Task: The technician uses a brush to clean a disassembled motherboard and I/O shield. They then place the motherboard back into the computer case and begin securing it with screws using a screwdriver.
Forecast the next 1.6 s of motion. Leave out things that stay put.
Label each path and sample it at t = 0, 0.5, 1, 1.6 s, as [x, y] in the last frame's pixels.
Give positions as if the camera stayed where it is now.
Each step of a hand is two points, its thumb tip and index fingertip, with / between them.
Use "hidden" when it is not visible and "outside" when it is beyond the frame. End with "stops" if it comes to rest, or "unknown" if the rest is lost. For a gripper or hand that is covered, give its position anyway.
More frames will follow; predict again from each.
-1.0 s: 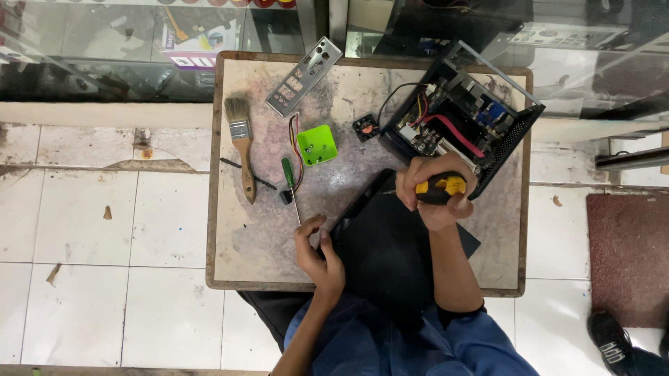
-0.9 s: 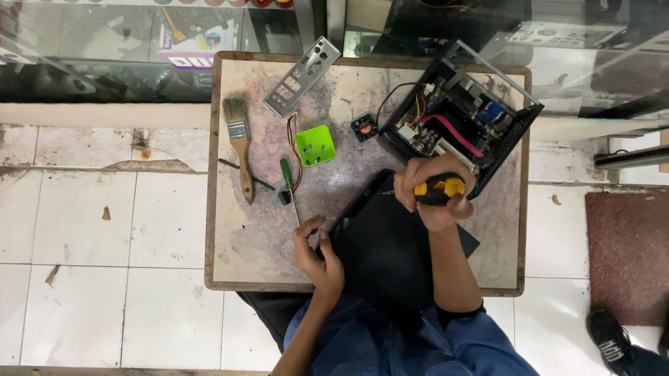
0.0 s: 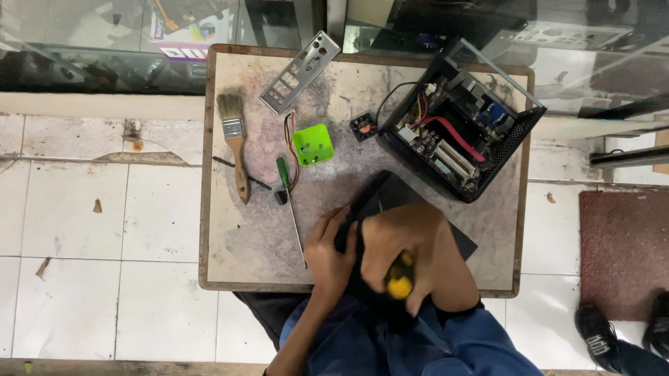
yellow and black screwdriver: [398, 276] [443, 200] [418, 242] [487, 223]
right hand: [414, 308]/[393, 291] [473, 231]/[409, 204] [393, 255]/[391, 215] [504, 247]/[488, 217]

